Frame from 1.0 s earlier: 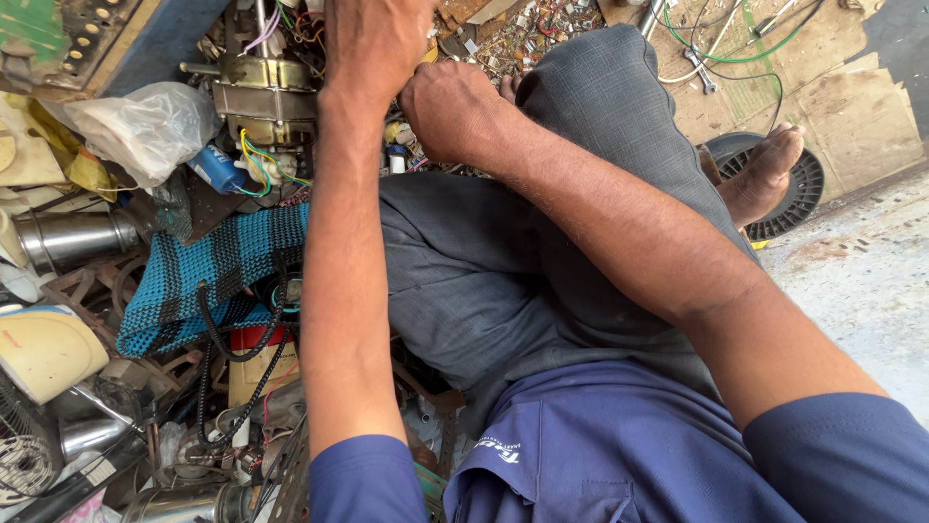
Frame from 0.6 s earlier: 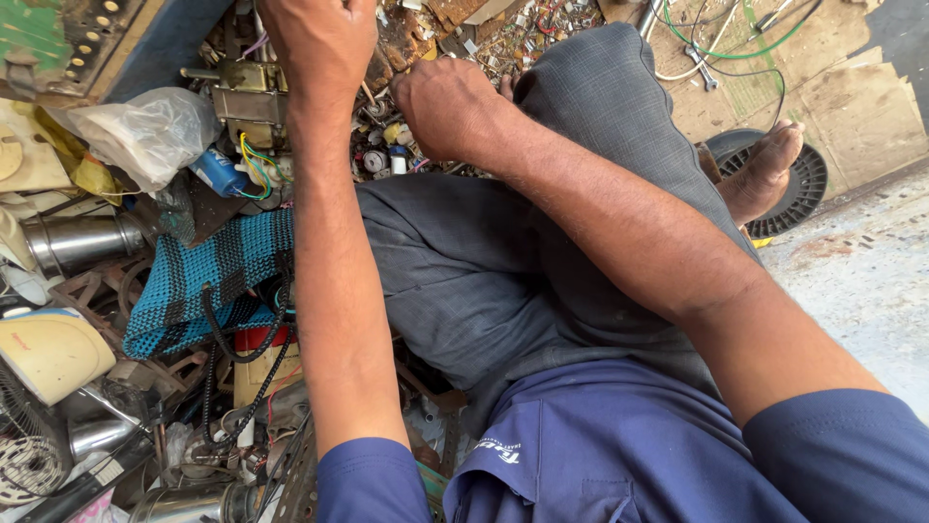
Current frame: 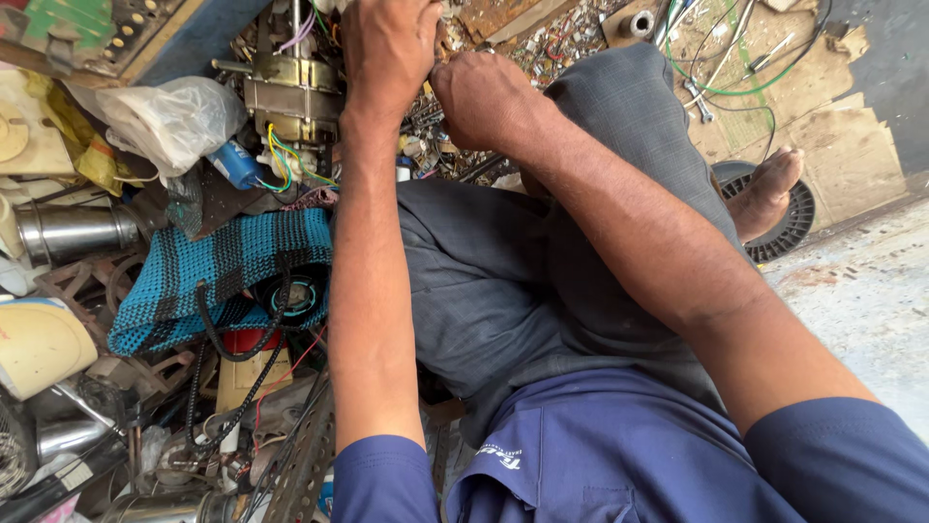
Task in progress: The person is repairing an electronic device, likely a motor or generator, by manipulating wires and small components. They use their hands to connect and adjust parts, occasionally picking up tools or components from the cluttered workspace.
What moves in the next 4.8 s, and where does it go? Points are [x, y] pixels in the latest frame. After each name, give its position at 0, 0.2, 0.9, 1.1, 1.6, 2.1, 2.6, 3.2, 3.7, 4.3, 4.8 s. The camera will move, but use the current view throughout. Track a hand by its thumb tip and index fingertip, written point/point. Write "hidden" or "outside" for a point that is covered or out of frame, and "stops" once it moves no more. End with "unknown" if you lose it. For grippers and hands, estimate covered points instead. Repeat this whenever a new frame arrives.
left hand: [440, 1]/outside [398, 13]/[392, 7] [412, 75]/[393, 45] [414, 72]/[396, 46] [410, 67]/[395, 42] [397, 62]/[397, 57] [400, 70]/[397, 68] [410, 64]/[400, 34] [405, 56]/[400, 36] [411, 55]/[407, 65] [409, 68]/[400, 55]
right hand: [459, 111]/[462, 94] [451, 101]/[452, 79] [411, 44]/[405, 28] [416, 42]/[408, 24] [415, 51]/[405, 17] [401, 56]/[398, 40] [406, 63]/[403, 46] [423, 42]/[422, 19] [417, 43]/[410, 2] [400, 53]/[413, 41] [402, 43]/[420, 44]

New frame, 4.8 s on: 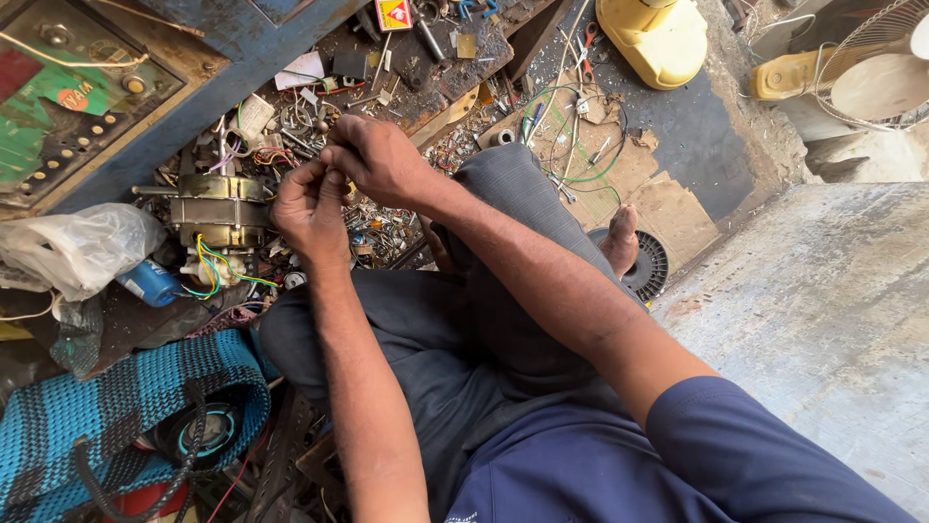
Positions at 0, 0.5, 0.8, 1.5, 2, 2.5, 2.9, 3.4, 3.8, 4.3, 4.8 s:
small metal component: [327, 160] [316, 163] [315, 160] [314, 161] [317, 170] [318, 172] [324, 161] [330, 161] [319, 151] [310, 169] [313, 165]
left hand: [335, 170]/[326, 162] [313, 176]/[311, 175] [304, 169]/[305, 164] [312, 166]/[307, 161] [316, 172]/[294, 162] [322, 173]/[298, 159] [323, 171]/[306, 158] [318, 171]/[321, 164] [327, 167]/[310, 150] [317, 172]/[312, 166] [319, 173]/[316, 163]
right hand: [328, 151]/[343, 151] [322, 161]/[339, 163] [326, 164]/[325, 146] [326, 160]/[331, 159] [328, 172]/[327, 168] [331, 177]/[330, 172] [335, 165]/[329, 154] [331, 123]/[336, 126] [329, 157]/[324, 134] [321, 169]/[322, 156] [323, 160]/[333, 161]

